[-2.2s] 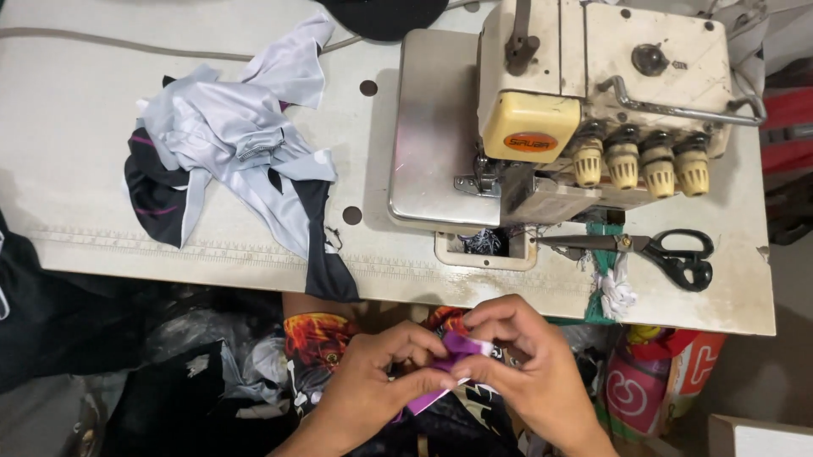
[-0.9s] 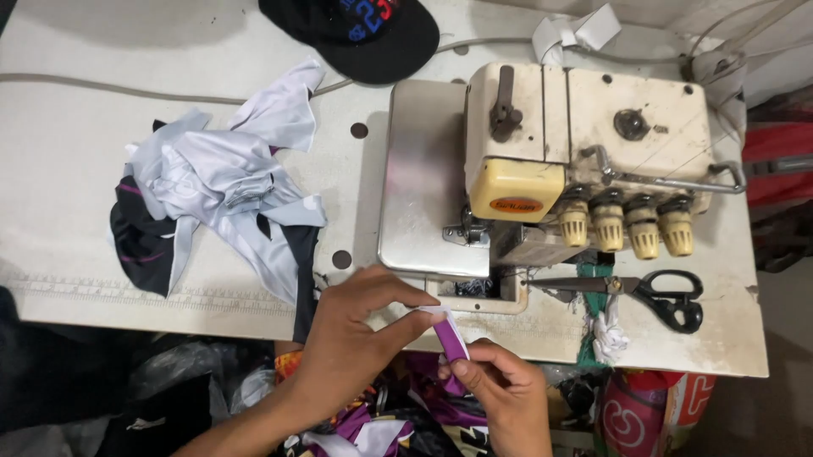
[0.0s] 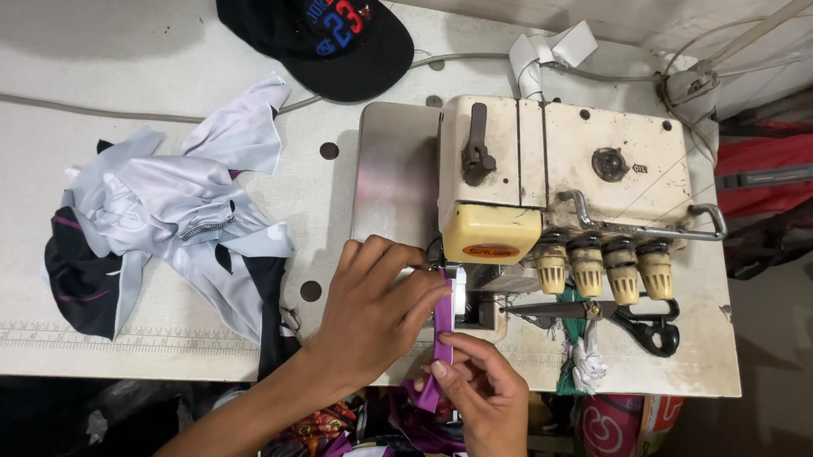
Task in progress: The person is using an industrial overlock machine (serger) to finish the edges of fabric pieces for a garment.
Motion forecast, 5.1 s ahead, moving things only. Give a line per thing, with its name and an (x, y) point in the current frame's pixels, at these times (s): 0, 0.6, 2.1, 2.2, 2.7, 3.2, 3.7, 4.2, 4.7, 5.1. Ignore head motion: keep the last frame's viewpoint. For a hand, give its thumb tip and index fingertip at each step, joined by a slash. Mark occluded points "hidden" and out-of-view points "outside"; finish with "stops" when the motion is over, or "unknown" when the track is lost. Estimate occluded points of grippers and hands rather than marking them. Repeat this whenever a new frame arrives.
purple fabric binding strip: (442, 330) (444, 325) (442, 322) (442, 322) (443, 317) (442, 316) (444, 308) (445, 305) (442, 307) (457, 292)
left hand: (446, 286)/(435, 286) (455, 282)/(439, 277) (435, 307)/(436, 268) (434, 304)/(428, 262) (421, 281)/(433, 248) (415, 264)/(422, 243) (425, 230)/(440, 206) (418, 202)/(420, 185) (402, 170)/(404, 153) (235, 273)/(236, 268)
right hand: (436, 369)/(440, 339) (438, 355)/(442, 336) (436, 365)/(435, 356) (437, 364)/(435, 350) (437, 366)/(432, 355) (439, 362)/(435, 351) (436, 361)/(438, 350) (436, 378)/(438, 366) (436, 382)/(442, 373) (466, 408)/(476, 381)

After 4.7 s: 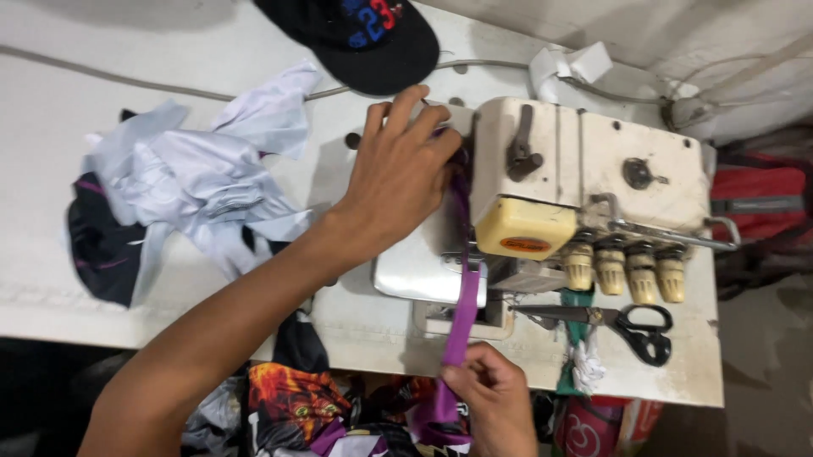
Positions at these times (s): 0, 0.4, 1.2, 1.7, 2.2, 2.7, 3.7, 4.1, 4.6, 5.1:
purple fabric binding strip: (466, 298) (481, 285) (481, 285) (481, 285) (481, 285) (490, 313) (487, 313) (486, 293) (478, 306) (476, 322)
black and white jersey: (197, 188) (193, 199) (193, 277) (229, 266) (313, 269) (331, 259) (348, 245) (345, 244) (344, 251) (333, 264)
left hand: (437, 165)/(441, 149) (264, 252)/(265, 247) (213, 364)/(217, 340) (319, 268)/(310, 265) (474, 270)/(459, 254) (439, 296)/(463, 297) (473, 299)/(492, 283) (464, 312)/(498, 296) (464, 337)/(478, 319) (467, 396)/(463, 400)
right hand: (446, 373)/(452, 366) (475, 399)/(485, 375) (394, 394)/(376, 391) (397, 387)/(400, 374) (492, 417)/(490, 415) (498, 377)/(490, 374) (484, 305)/(502, 304) (488, 300)/(503, 298) (487, 304)/(494, 305) (478, 342)/(471, 327)

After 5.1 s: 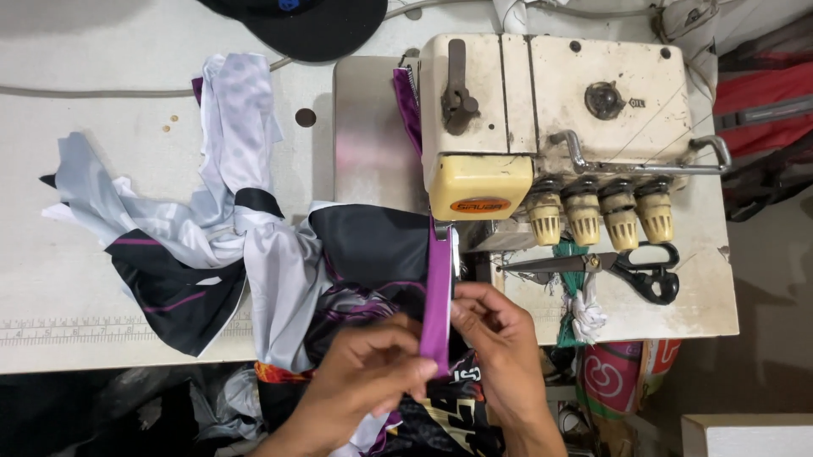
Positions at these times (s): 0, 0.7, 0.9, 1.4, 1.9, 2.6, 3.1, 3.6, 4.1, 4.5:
purple fabric binding strip: (437, 292) (437, 285) (436, 276) (438, 266) (436, 271) (435, 291) (435, 287) (438, 269) (431, 264) (423, 270)
black and white jersey: (280, 254) (276, 249) (275, 243) (287, 255) (280, 234) (286, 234) (284, 236) (284, 227) (288, 226) (284, 214)
left hand: (437, 369)/(435, 373) (439, 288)/(433, 250) (438, 269)/(429, 222) (238, 249)/(263, 230) (418, 342)/(414, 342) (428, 386)/(424, 396) (440, 388)/(403, 401) (428, 278)/(425, 236) (268, 286)/(272, 239) (423, 347)/(390, 328)
right hand: (451, 310)/(444, 295) (435, 339)/(441, 337) (436, 322)/(438, 317) (434, 301)/(446, 301) (439, 304)/(439, 293) (462, 324)/(443, 320) (431, 339)/(445, 338) (436, 326)/(439, 319) (428, 296)/(437, 303) (429, 301)/(427, 293)

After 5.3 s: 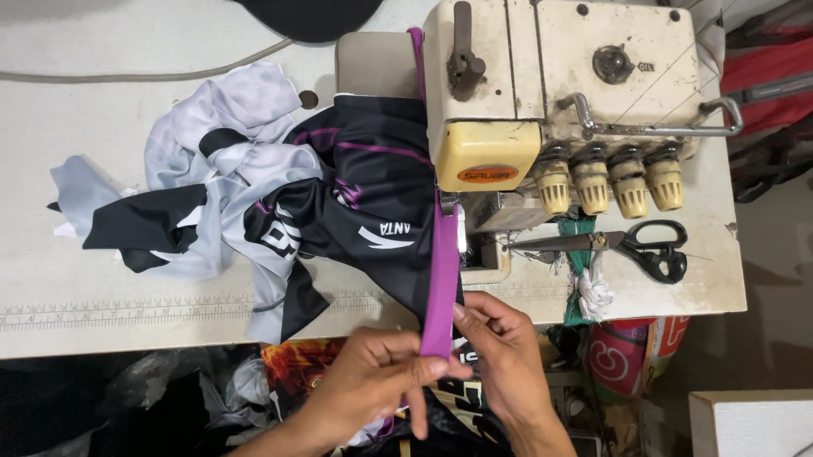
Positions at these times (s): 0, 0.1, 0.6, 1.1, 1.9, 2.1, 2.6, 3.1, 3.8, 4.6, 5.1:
purple fabric binding strip: (442, 267) (443, 273) (444, 257) (445, 241) (446, 269) (447, 267) (446, 244) (442, 247) (448, 264) (448, 246) (444, 235)
black and white jersey: (295, 197) (292, 197) (290, 200) (287, 186) (300, 184) (298, 183) (291, 174) (296, 168) (298, 170) (292, 167) (292, 163)
left hand: (449, 368)/(465, 371) (451, 375)/(465, 382) (449, 278)/(444, 248) (405, 186)/(415, 153) (448, 369)/(445, 387) (444, 366)/(416, 380) (428, 216)/(429, 172) (429, 305)/(415, 314) (460, 378)/(477, 379) (444, 263)/(436, 214) (452, 306)/(415, 285)
right hand: (457, 312)/(443, 302) (459, 316)/(441, 306) (443, 334)/(440, 326) (439, 277)/(430, 269) (461, 316)/(442, 299) (444, 329)/(438, 310) (444, 286)/(435, 275) (465, 284)/(435, 277) (460, 322)/(444, 303) (447, 315)/(434, 306) (447, 289)/(436, 272)

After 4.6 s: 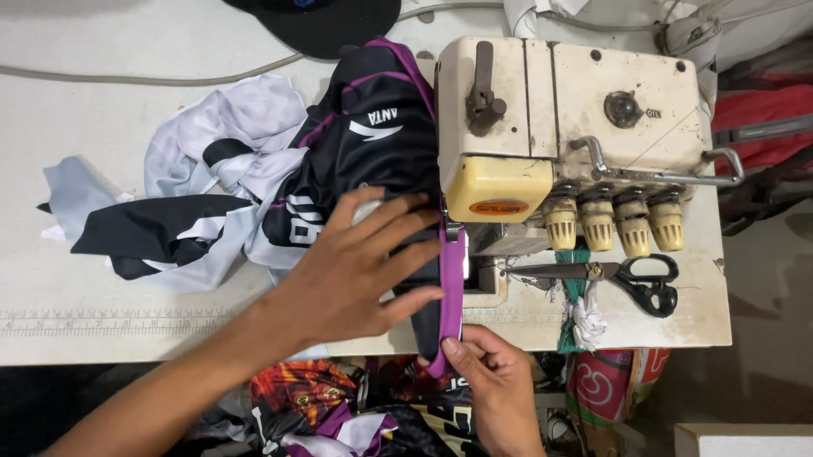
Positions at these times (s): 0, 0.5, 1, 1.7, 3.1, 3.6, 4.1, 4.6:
purple fabric binding strip: (451, 273) (447, 259) (447, 280) (453, 279) (452, 267) (452, 247) (447, 253) (445, 217)
black and white jersey: (299, 184) (297, 182) (298, 182) (299, 184) (282, 181) (273, 173) (259, 173) (273, 197)
left hand: (448, 292)/(443, 243) (453, 335)/(417, 312) (446, 372)/(442, 376) (447, 306)/(456, 278) (437, 164)/(441, 124) (417, 82)/(420, 36) (426, 176)/(433, 144) (378, 127)/(371, 79)
right hand: (445, 342)/(432, 330) (446, 314)/(436, 297) (454, 325)/(433, 301) (451, 325)/(437, 310) (446, 329)/(449, 318) (448, 314)/(466, 290) (445, 311)/(474, 283) (453, 261)/(481, 263)

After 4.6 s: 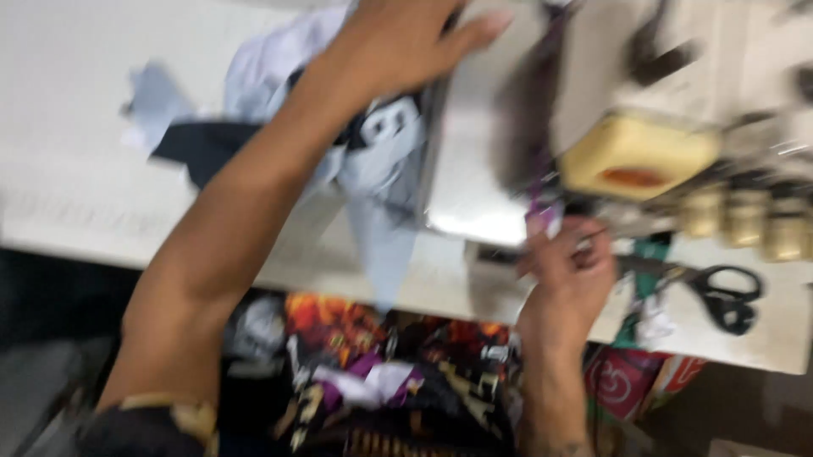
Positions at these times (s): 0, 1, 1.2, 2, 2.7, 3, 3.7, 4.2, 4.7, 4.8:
purple fabric binding strip: (542, 171) outside stops
black and white jersey: (337, 127) (261, 97) stops
purple fabric binding strip: hidden (429, 393) (421, 394) (420, 410) (473, 378) (494, 356) (517, 307) (529, 268) (533, 257) (533, 259)
left hand: (484, 57)/outside (402, 404)/(394, 395) (385, 400)/(380, 396) outside/(413, 381) (485, 413)/(480, 396) (499, 383)/(495, 365) (546, 269)/(538, 263) (557, 219)/(545, 208) (559, 199)/(544, 193) (558, 210)/(549, 194)
right hand: (533, 223)/(562, 231) (433, 360)/(427, 368) (448, 364)/(438, 366) (451, 428)/(444, 416) (507, 433)/(512, 343) (468, 374)/(468, 364) (513, 314)/(500, 304) (526, 280)/(535, 242) (532, 261)/(544, 221) (525, 272)/(548, 226)

